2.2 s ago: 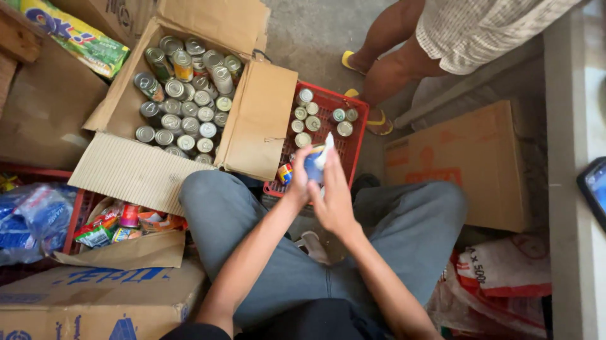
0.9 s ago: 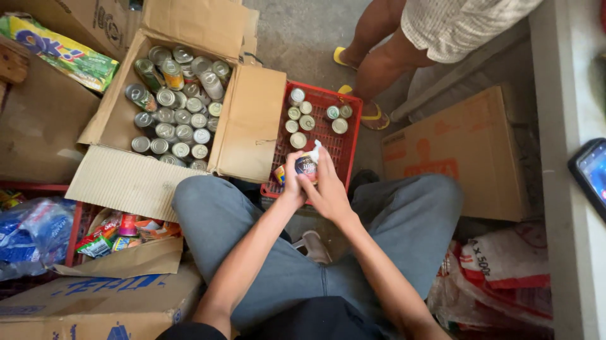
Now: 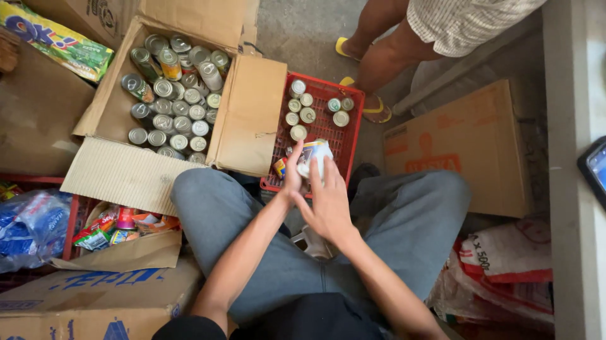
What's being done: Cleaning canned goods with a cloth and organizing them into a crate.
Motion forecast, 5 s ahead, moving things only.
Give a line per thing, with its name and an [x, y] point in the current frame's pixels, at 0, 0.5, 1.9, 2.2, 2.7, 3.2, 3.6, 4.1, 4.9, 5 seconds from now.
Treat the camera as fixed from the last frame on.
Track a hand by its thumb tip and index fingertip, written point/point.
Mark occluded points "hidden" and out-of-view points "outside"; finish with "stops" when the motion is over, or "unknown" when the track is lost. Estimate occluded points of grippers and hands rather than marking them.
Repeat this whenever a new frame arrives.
blue-labelled can: [310, 157] [310, 156] [316, 166] [319, 163] [322, 167] [323, 161] [325, 160] [321, 172] [325, 164] [329, 169]
white wiping cloth: [320, 159] [313, 168] [330, 148] [329, 163] [329, 169] [322, 167] [321, 168] [344, 155] [345, 160] [345, 143]
left hand: [300, 137]/[318, 145] [301, 140]/[305, 148] [307, 140]/[313, 142] [307, 144]/[316, 147] [313, 147]/[319, 143] [313, 138]/[320, 150] [309, 137]/[324, 145] [322, 152]/[328, 157] [325, 149]/[326, 141] [342, 172]/[333, 151]
right hand: [288, 195]/[312, 158] [286, 203]/[316, 162] [301, 177]/[313, 134] [295, 198]/[304, 154] [297, 198]/[308, 152] [298, 189]/[310, 146] [302, 185]/[315, 150] [321, 168]/[337, 135] [335, 169]/[348, 141] [348, 159]/[356, 131]

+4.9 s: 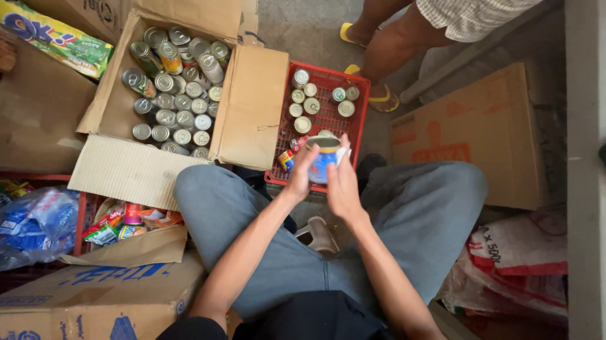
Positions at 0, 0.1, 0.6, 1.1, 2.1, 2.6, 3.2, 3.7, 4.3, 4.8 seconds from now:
blue-labelled can: [322, 159] [326, 164] [324, 162] [324, 168] [323, 161] [325, 172] [330, 171] [328, 168] [327, 164] [315, 157]
white wiping cloth: [342, 155] [341, 138] [335, 141] [331, 152] [335, 160] [339, 152] [344, 179] [341, 178] [323, 180] [323, 171]
left hand: [321, 144]/[323, 134] [339, 167]/[330, 144] [343, 173]/[334, 142] [343, 180]/[331, 148] [334, 176]/[323, 145] [343, 184]/[331, 150] [339, 183]/[333, 153] [333, 179]/[331, 149] [329, 174]/[328, 147] [325, 159]/[324, 145]
right hand: [331, 165]/[344, 135] [344, 155]/[352, 125] [347, 154]/[366, 129] [336, 164]/[331, 145] [337, 176]/[334, 169] [335, 169]/[331, 164] [345, 182]/[349, 183] [343, 179]/[343, 177] [325, 179]/[325, 176] [325, 159]/[328, 162]

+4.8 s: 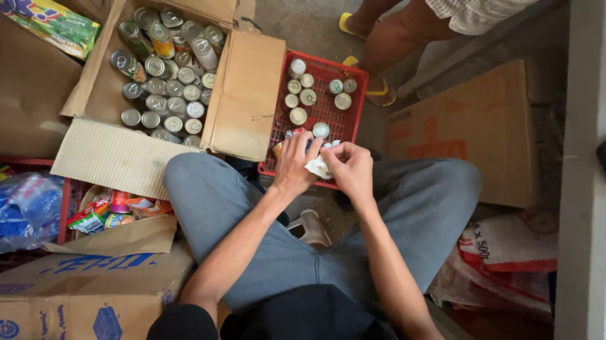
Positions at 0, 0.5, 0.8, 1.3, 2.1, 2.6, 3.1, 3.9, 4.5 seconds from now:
blue-labelled can: [312, 151] [315, 154] [310, 160] [298, 144] [308, 151] [304, 151] [307, 153] [320, 160] [315, 155]
white wiping cloth: [320, 165] [331, 160] [318, 170] [337, 146] [314, 162] [317, 157] [319, 159] [330, 155] [333, 145]
left hand: [323, 153]/[322, 138] [320, 170]/[315, 136] [316, 171]/[320, 141] [280, 121]/[295, 135] [297, 128]/[299, 134] [298, 125]/[295, 144] [300, 126]/[301, 145] [331, 142]/[336, 144] [307, 131]/[314, 135]
right hand: [323, 153]/[326, 156] [331, 162]/[332, 159] [317, 171]/[317, 168] [340, 150]/[342, 146] [311, 167]/[312, 168] [316, 164]/[317, 165] [317, 164]/[320, 165] [333, 151]/[334, 151] [336, 150]/[335, 150]

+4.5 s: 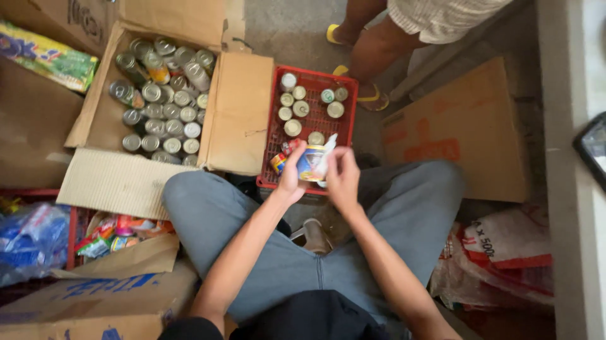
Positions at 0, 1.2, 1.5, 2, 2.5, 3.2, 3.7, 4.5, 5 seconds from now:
blue-labelled can: [311, 163] [305, 161] [310, 165] [305, 163] [299, 153] [155, 96] [172, 102] [174, 79] [166, 67]
white wiping cloth: [327, 153] [308, 172] [319, 163] [318, 173] [302, 184] [293, 178] [287, 172] [289, 171] [292, 189]
left hand: [301, 140]/[308, 144] [290, 137]/[298, 142] [306, 142]/[310, 148] [296, 141]/[302, 143] [293, 134]/[297, 141] [165, 102]/[140, 97] [183, 106]/[154, 98] [182, 96]/[160, 81] [292, 80]/[285, 86]
right hand: [330, 157]/[329, 157] [313, 166]/[315, 169] [327, 156]/[326, 156] [321, 166]/[321, 167] [310, 172]/[309, 176] [297, 167]/[297, 173] [290, 161]/[292, 168] [292, 159]/[293, 167] [293, 179]/[298, 183]

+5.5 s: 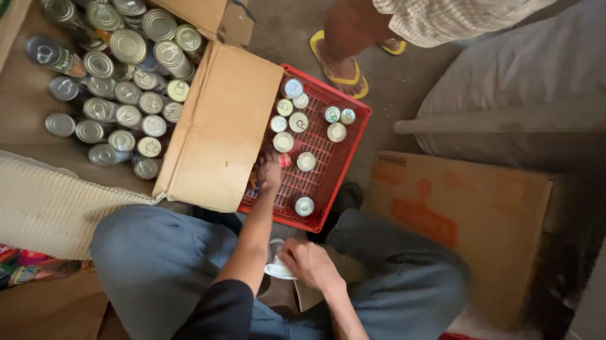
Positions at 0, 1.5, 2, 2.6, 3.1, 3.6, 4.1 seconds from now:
white wiping cloth: [279, 268] [296, 269] [288, 256] [296, 255] [313, 254] [297, 274] [351, 274]
small red-labelled can: [281, 161] [282, 222] [279, 218] [286, 237] [295, 232] [289, 233] [293, 241]
left hand: [277, 171]/[271, 151] [281, 213]/[296, 209] [273, 213]/[285, 212] [283, 223]/[287, 235] [290, 214]/[299, 220] [286, 213]/[304, 217] [286, 215]/[305, 224]
right hand: [284, 256]/[290, 255] [283, 296]/[300, 261] [285, 272]/[285, 260] [291, 273]/[291, 265] [308, 262]/[314, 259] [291, 287]/[294, 290] [346, 283]/[348, 285]

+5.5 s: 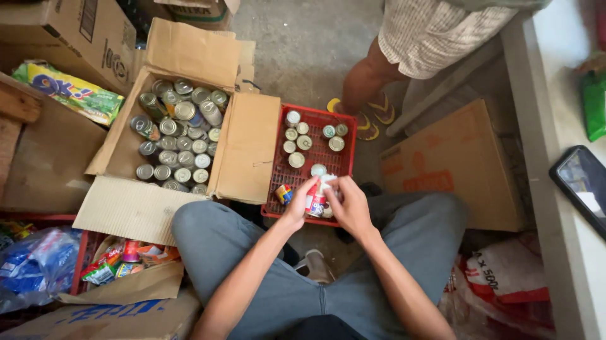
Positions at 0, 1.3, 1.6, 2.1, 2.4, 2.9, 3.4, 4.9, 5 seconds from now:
white wiping cloth: [328, 182] [315, 194] [323, 177] [323, 205] [331, 187] [328, 188] [317, 199] [327, 187] [328, 189]
small red-labelled can: [315, 199] [313, 189] [317, 194] [312, 187] [323, 203] [319, 195] [316, 193] [319, 202] [318, 202]
left hand: [315, 175]/[321, 184] [312, 177]/[311, 183] [309, 175]/[318, 183] [301, 169]/[315, 179] [323, 179]/[330, 190] [319, 176]/[322, 188] [314, 176]/[319, 185] [318, 182]/[324, 190] [317, 181]/[324, 191]
right hand: [325, 192]/[327, 188] [311, 204]/[314, 204] [325, 187]/[327, 182] [324, 210]/[325, 207] [329, 192]/[332, 187] [328, 196]/[329, 189] [313, 211]/[315, 204] [328, 192]/[329, 187] [328, 196]/[329, 193]

